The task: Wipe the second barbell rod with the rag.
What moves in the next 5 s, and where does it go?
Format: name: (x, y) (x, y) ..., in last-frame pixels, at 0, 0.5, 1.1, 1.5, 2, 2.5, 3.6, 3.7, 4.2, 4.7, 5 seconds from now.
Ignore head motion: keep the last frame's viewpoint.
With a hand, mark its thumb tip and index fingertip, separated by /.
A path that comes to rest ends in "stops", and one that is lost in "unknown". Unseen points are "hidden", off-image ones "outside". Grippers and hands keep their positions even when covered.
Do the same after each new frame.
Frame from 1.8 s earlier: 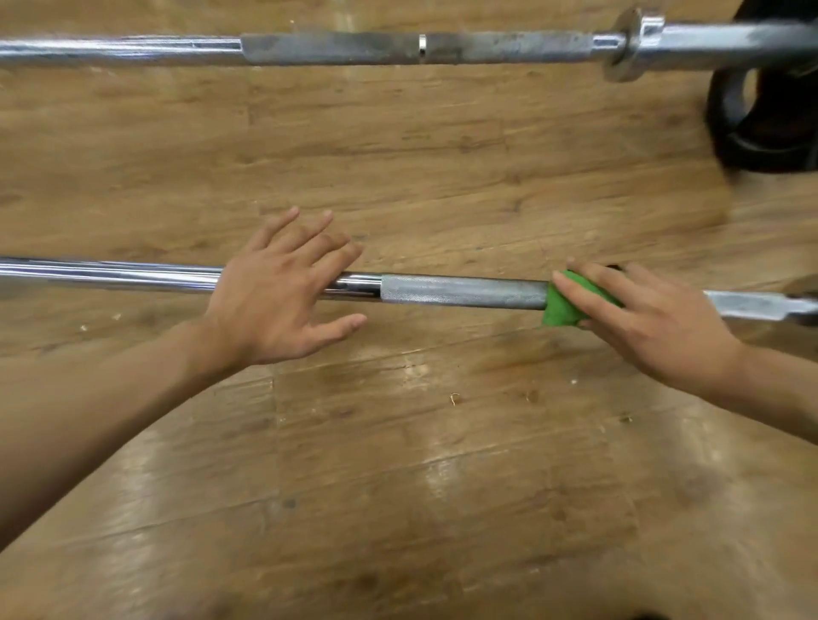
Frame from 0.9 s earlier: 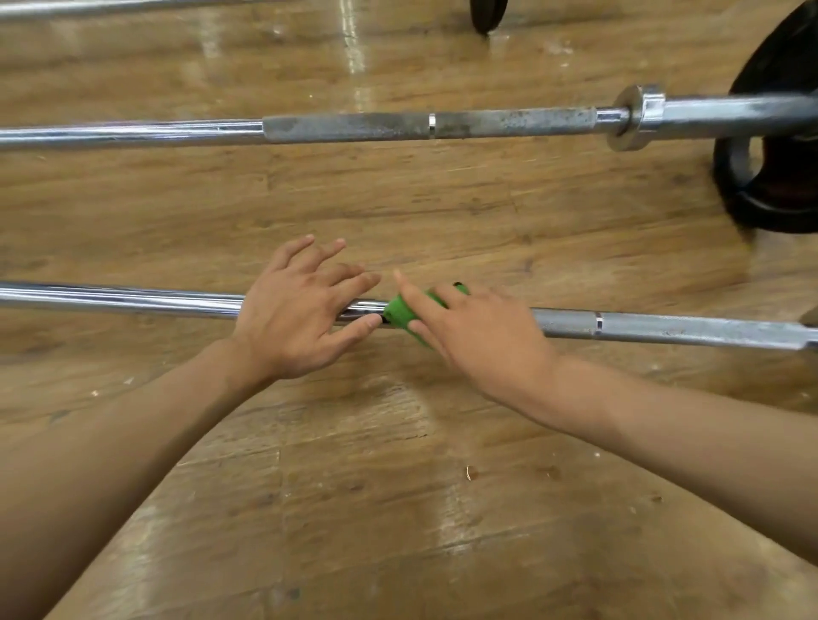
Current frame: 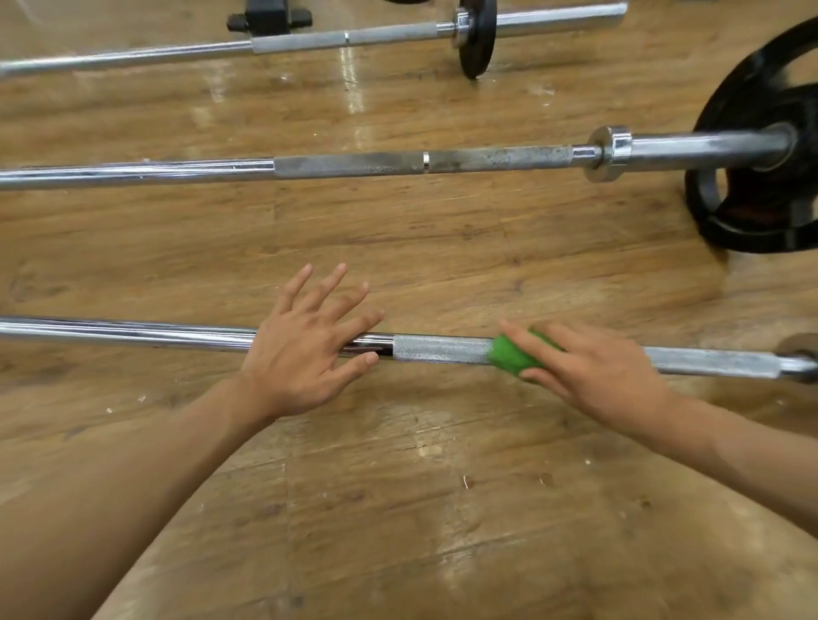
green rag with black trim: (527, 352) (413, 402) (415, 517) outside (503, 608) (392, 500) (624, 366) (552, 357) (596, 367) (399, 355) (392, 357)
chrome barbell with black plates: (179, 335) (156, 387) (109, 522) (94, 605) (88, 590) (100, 496) (203, 344) (201, 341) (193, 341) (189, 348) (209, 356)
left hand: (376, 348)/(372, 314) (378, 425)/(362, 354) (362, 596)/(345, 465) outside/(335, 539) outside/(342, 525) (370, 552)/(349, 445) (385, 341)/(363, 310) (380, 337)/(363, 304) (374, 341)/(366, 315) (381, 356)/(355, 312) (369, 396)/(338, 326)
right hand: (523, 361)/(510, 316) (415, 412)/(407, 367) (409, 544)/(410, 472) outside/(543, 563) outside/(470, 541) (385, 526)/(363, 446) (608, 367)/(600, 324) (539, 350)/(537, 318) (583, 380)/(576, 331) (399, 381)/(398, 333) (394, 397)/(400, 352)

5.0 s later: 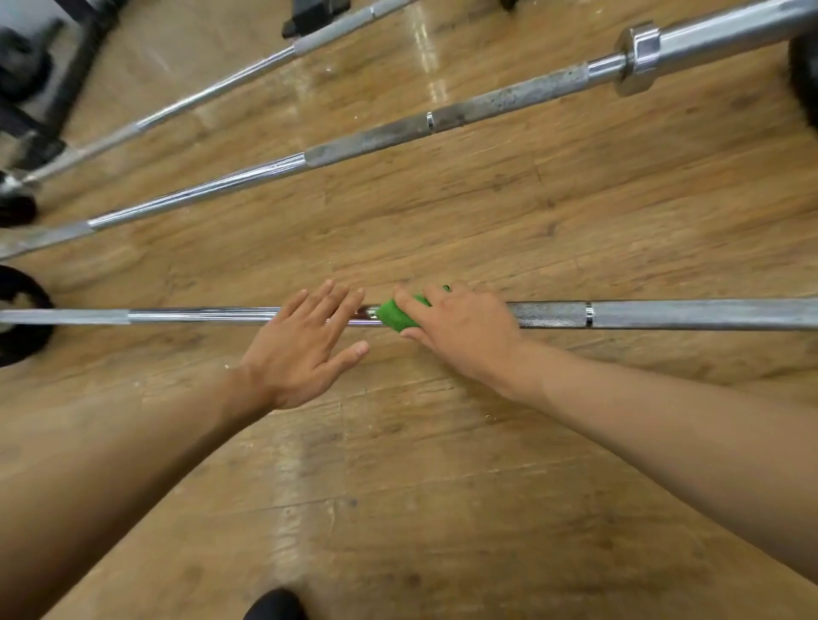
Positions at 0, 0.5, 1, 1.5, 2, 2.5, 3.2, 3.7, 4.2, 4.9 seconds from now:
green rag with black trim: (409, 311) (413, 312) (404, 313) (311, 314) (350, 316) (377, 318) (271, 344) (343, 367) (371, 367) (387, 376)
chrome barbell with black plates: (249, 316) (239, 320) (244, 317) (244, 317) (247, 317) (243, 322) (262, 345) (254, 365) stops
left hand: (366, 339)/(357, 288) (254, 357)/(276, 300) (241, 318)/(268, 281) (248, 310)/(263, 281) (250, 302)/(255, 281) (254, 309)/(254, 293) (192, 321)/(204, 305) (187, 336)/(204, 323) (190, 336)/(202, 321) (214, 333)/(221, 310)
right hand: (412, 344)/(418, 305) (405, 324)/(396, 283) (360, 311)/(405, 280) (263, 320)/(301, 298) (301, 314)/(339, 311) (326, 300)/(371, 317) (222, 338)/(263, 342) (309, 354)/(339, 358) (337, 356)/(373, 356) (344, 362)/(378, 361)

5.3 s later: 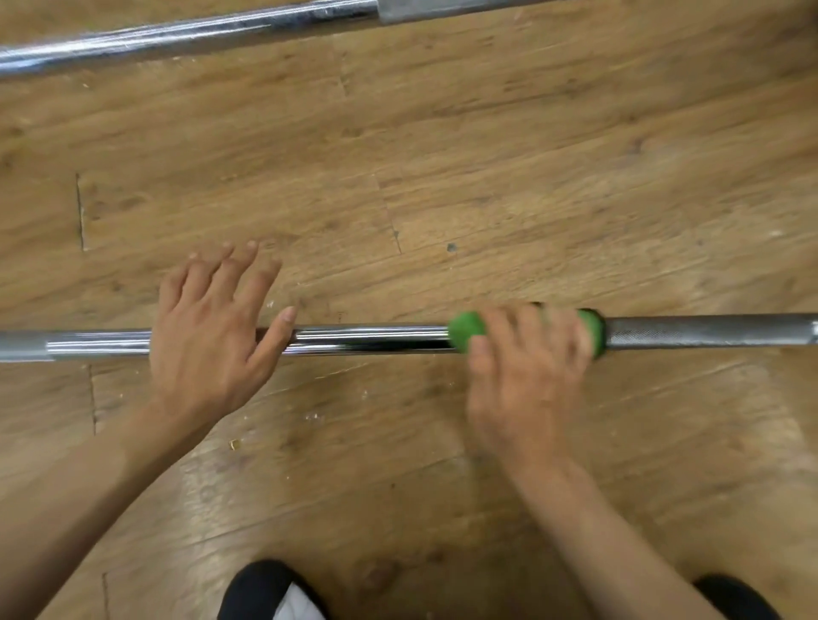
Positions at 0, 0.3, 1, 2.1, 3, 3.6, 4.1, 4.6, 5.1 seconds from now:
green rag with black trim: (528, 330) (400, 357) (415, 354) (419, 275) (286, 271) (402, 273) (230, 282) (262, 262) (293, 254)
chrome barbell with black plates: (326, 340) (316, 359) (321, 359) (341, 279) (271, 275) (309, 282) (326, 279) (324, 260) (317, 255)
left hand: (289, 300)/(267, 260) (288, 316)/(267, 272) (288, 317)/(266, 278) (170, 276)/(185, 225) (104, 263)/(108, 230) (93, 265)/(96, 263) (95, 263)/(91, 275) (104, 238)/(102, 255) (102, 231)/(105, 208)
right hand: (478, 328)/(483, 306) (334, 339)/(358, 328) (356, 355)/(376, 336) (373, 263)/(381, 270) (220, 258)/(270, 269) (347, 265)/(386, 259) (173, 292)/(208, 264) (189, 260)/(236, 250) (223, 244)/(275, 241)

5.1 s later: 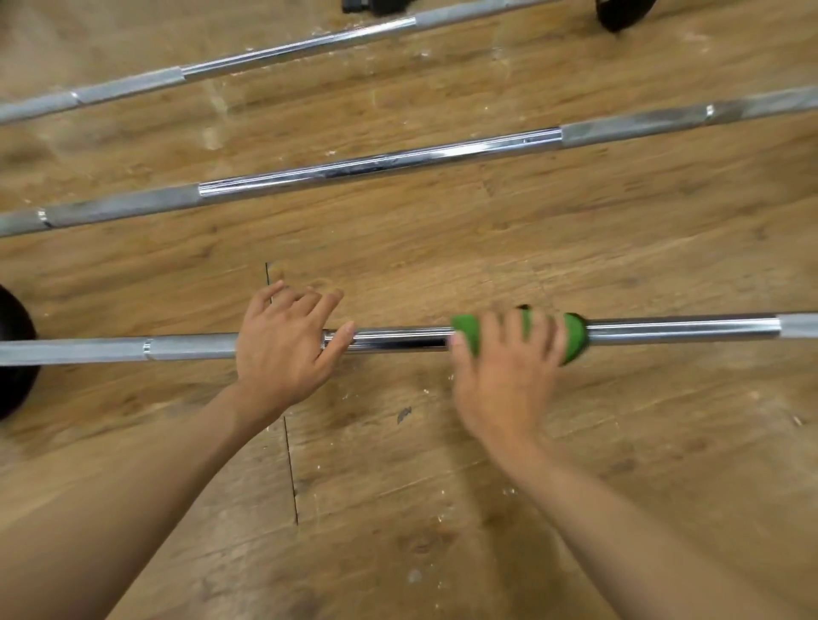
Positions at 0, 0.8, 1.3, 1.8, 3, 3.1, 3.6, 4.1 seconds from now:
green rag with black trim: (519, 334) (468, 346) (660, 344) (450, 340) (681, 377) (694, 382) (444, 411) (579, 417)
chrome barbell with black plates: (530, 334) (533, 345) (523, 348) (530, 337) (530, 377) (529, 387) (559, 405) (533, 416)
left hand: (352, 315)/(333, 294) (342, 375)/(368, 311) (340, 382)/(375, 331) (344, 372)/(376, 324) (336, 442)/(370, 362) (335, 452)/(370, 372) (334, 473)/(369, 391) (331, 482)/(368, 401)
right hand: (463, 326)/(487, 322) (425, 403)/(427, 310) (636, 385)/(617, 308) (428, 393)/(422, 309) (662, 422)/(641, 334) (664, 430)/(658, 338) (434, 479)/(424, 383) (548, 473)/(548, 377)

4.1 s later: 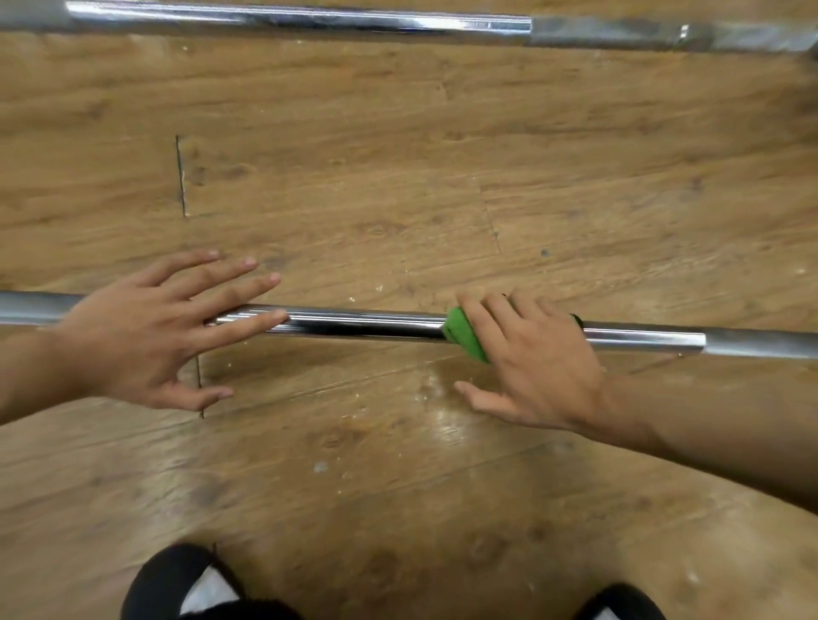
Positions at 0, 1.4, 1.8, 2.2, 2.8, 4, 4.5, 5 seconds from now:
green rag with black trim: (496, 330) (419, 277) (288, 257) (371, 255) (463, 267) (291, 320) (291, 280) (318, 259)
chrome barbell with black plates: (454, 327) (466, 285) (462, 266) (465, 263) (483, 279) (472, 333) (472, 296) (452, 272)
left hand: (238, 377)/(283, 297) (191, 272)/(187, 205) (184, 244)/(191, 182) (189, 239)/(192, 176) (190, 256)/(194, 198) (189, 326)/(181, 260) (195, 303)/(172, 223) outside
right hand: (458, 379)/(474, 291) (351, 303)/(398, 236) (230, 279)/(276, 225) (300, 245)/(351, 246) (418, 255)/(437, 264) (231, 305)/(253, 306) (225, 271)/(257, 275) (248, 251)/(285, 264)

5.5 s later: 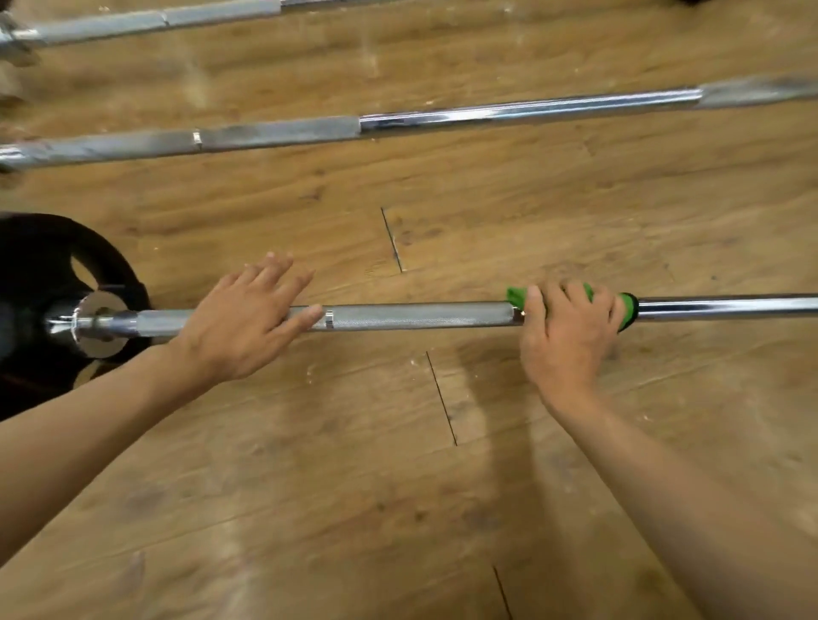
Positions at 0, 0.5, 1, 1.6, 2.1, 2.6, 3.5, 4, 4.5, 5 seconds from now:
green rag with black trim: (574, 306) (362, 314) (459, 314) (515, 317) (491, 340) (375, 368) (445, 334) (406, 282) (479, 257) (448, 250)
chrome barbell with black plates: (709, 308) (674, 304) (685, 310) (715, 318) (705, 335) (656, 370) (641, 336) (615, 285) (607, 259) (587, 249)
left hand: (325, 305)/(306, 276) (303, 299)/(296, 275) (315, 295)/(295, 287) (313, 299)/(297, 282) (310, 322)/(299, 298) (306, 357)/(296, 321) (307, 312)/(296, 285) (312, 258)/(298, 250) (315, 235)/(311, 217) (315, 225)/(313, 205)
right hand: (545, 285)/(546, 301) (315, 308)/(339, 306) (405, 294)/(417, 304) (470, 360)/(463, 286) (478, 389)/(451, 321) (324, 425)/(321, 343) (435, 384)/(405, 320) (350, 333)/(350, 253) (445, 307)/(430, 244) (432, 300)/(407, 244)

